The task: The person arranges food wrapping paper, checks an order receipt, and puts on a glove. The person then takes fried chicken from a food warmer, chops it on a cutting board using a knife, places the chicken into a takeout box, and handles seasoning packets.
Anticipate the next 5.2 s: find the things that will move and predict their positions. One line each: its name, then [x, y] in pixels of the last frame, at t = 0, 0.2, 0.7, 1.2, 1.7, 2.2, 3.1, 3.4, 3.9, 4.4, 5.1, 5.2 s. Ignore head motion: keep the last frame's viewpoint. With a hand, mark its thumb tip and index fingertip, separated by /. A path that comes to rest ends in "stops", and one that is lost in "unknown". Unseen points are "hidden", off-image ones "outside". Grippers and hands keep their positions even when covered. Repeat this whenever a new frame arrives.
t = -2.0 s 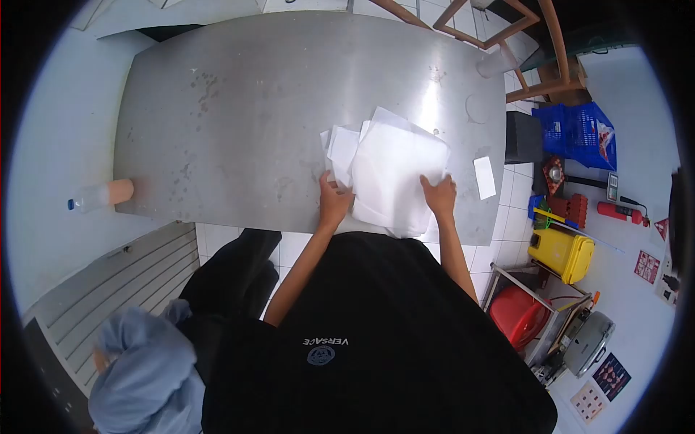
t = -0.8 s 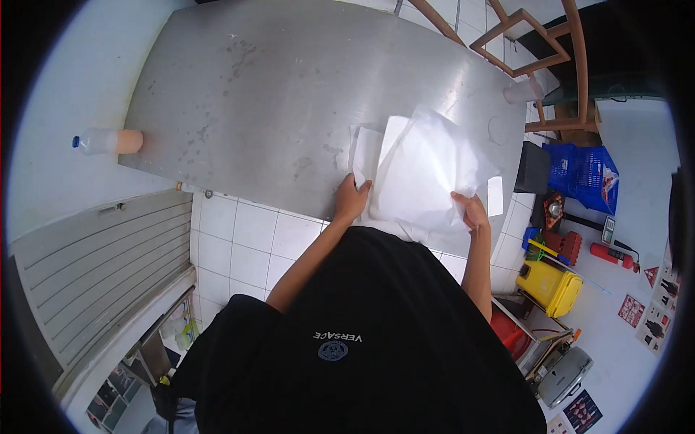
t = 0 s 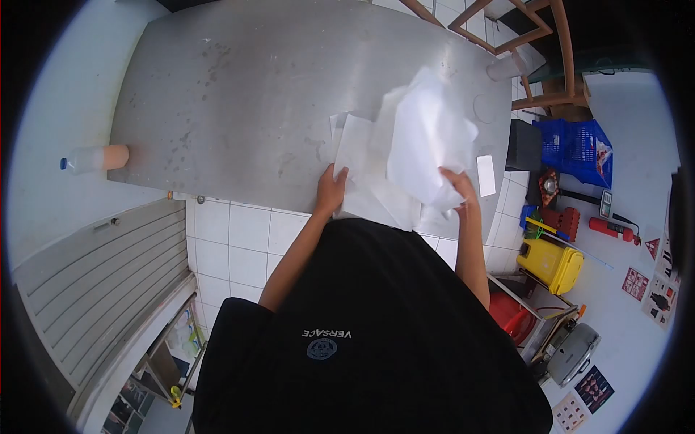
loose bunch of white wrapping papers: [417, 152] [393, 165] [395, 161] [385, 168] [425, 161] [437, 175] [518, 158] [526, 170] [513, 172] [505, 157] [503, 150] [500, 149]
flat stack of white wrapping papers: [355, 150] [355, 150] [355, 150] [355, 150] [355, 150] [355, 150] [386, 174] [393, 173] [389, 174] [396, 183] [424, 187] [425, 189]
left hand: [345, 170]/[342, 167] [342, 167]/[344, 169] [341, 165]/[344, 170] [356, 172]/[347, 170] [411, 180]/[414, 163] [372, 168]/[365, 146] [370, 157]/[371, 156] [375, 170]/[378, 170] [371, 174]/[353, 152] [372, 173]/[344, 151] [383, 180]/[387, 170] [391, 192]/[401, 180]
right hand: [443, 168]/[442, 161] [426, 176]/[424, 168] [430, 183]/[427, 171] [414, 174]/[420, 168] [442, 172]/[434, 167] [462, 195]/[465, 187] [526, 201]/[531, 190] [531, 207]/[535, 200] [522, 204]/[524, 198] [520, 191]/[519, 182] [519, 181]/[518, 174] [516, 181]/[516, 173]

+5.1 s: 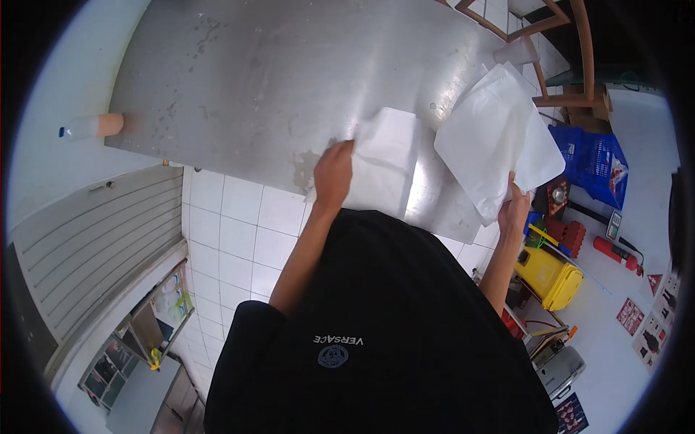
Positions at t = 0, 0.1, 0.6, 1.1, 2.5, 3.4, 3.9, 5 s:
loose bunch of white wrapping papers: [497, 139] [494, 138] [493, 132] [495, 132] [366, 155] [353, 140] [362, 146] hidden
flat stack of white wrapping papers: [376, 165] [371, 167] [367, 163] [352, 153] hidden hidden hidden hidden
left hand: [348, 158]/[354, 147] [356, 171]/[367, 159] [358, 178]/[363, 169] [324, 138]/[313, 131] [324, 144]/[315, 135] [359, 148]/[344, 116] [395, 153]/[392, 112] unknown
right hand: [513, 177]/[514, 170] [509, 177]/[512, 168] [509, 173]/[513, 163] [509, 173]/[513, 163] [418, 150]/[420, 159] [434, 171]/[436, 165] [438, 213]/[440, 209] unknown

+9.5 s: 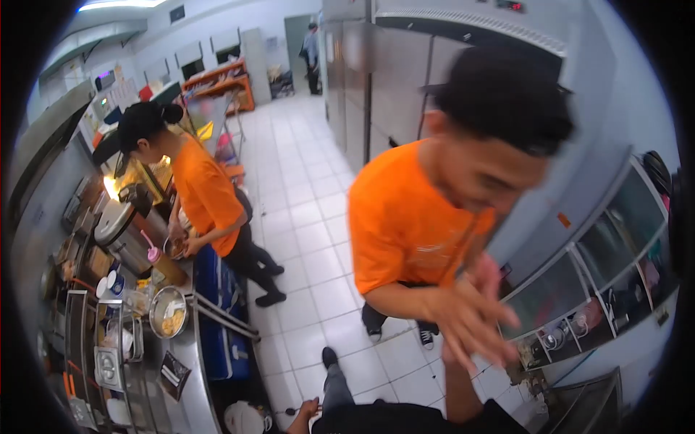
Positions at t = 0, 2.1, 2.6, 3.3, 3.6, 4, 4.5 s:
left hand: [317, 397]/[318, 404] [291, 152]/[289, 158] [278, 144]/[277, 149] [271, 140]/[273, 145] [265, 135]/[267, 140] [267, 144]/[271, 148] [271, 147]/[273, 150]
right hand: [426, 297]/[418, 283] [335, 140]/[336, 142] [301, 127]/[299, 126] [263, 120]/[264, 122] [244, 134]/[245, 136] [249, 146]/[250, 148] [170, 122]/[167, 125]

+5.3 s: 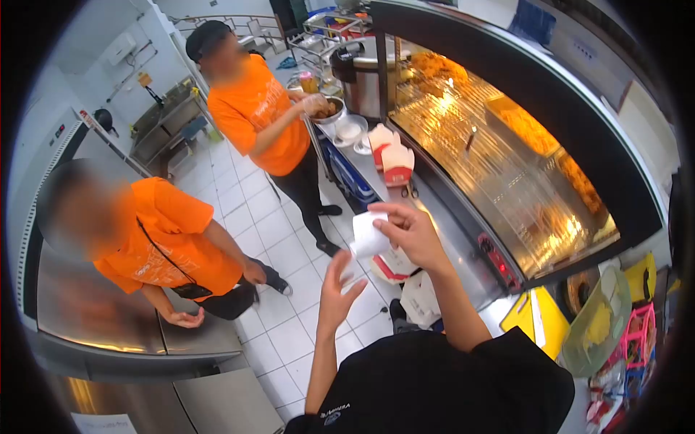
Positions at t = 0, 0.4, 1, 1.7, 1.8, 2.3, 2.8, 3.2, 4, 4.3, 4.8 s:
long white order receipt: [369, 233] [442, 332] [506, 389] outside outside outside stops
left hand: [363, 281]/[347, 259] [434, 348]/[436, 307] [472, 433]/[483, 409] outside outside outside outside outside outside stops
right hand: [381, 221]/[374, 205] [455, 308]/[458, 290] [554, 366]/[562, 347] [595, 420]/[603, 408] [596, 423]/[604, 412] unknown

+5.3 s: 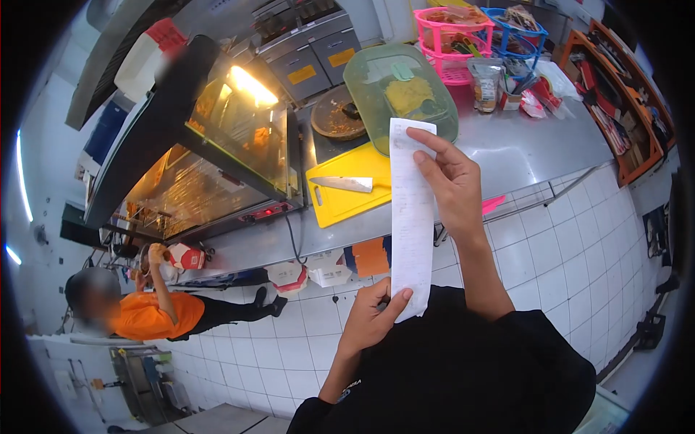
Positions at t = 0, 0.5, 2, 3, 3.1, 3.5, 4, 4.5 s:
long white order receipt: [413, 217] [340, 230] [168, 280] [145, 262] [137, 257] [124, 231] [128, 208] [129, 206]
left hand: [409, 291]/[410, 295] [358, 301]/[350, 284] [136, 266]/[142, 259] [141, 259]/[146, 246] [140, 263]/[143, 250] [136, 244]/[139, 238] [135, 221]/[140, 216] [147, 224]/[150, 221]
right hand: [418, 158]/[409, 133] [326, 194]/[318, 181] [190, 288]/[195, 286] [143, 257]/[132, 242] [137, 258]/[127, 241] [113, 225]/[106, 210] [110, 182]/[95, 178] [108, 181]/[101, 175]

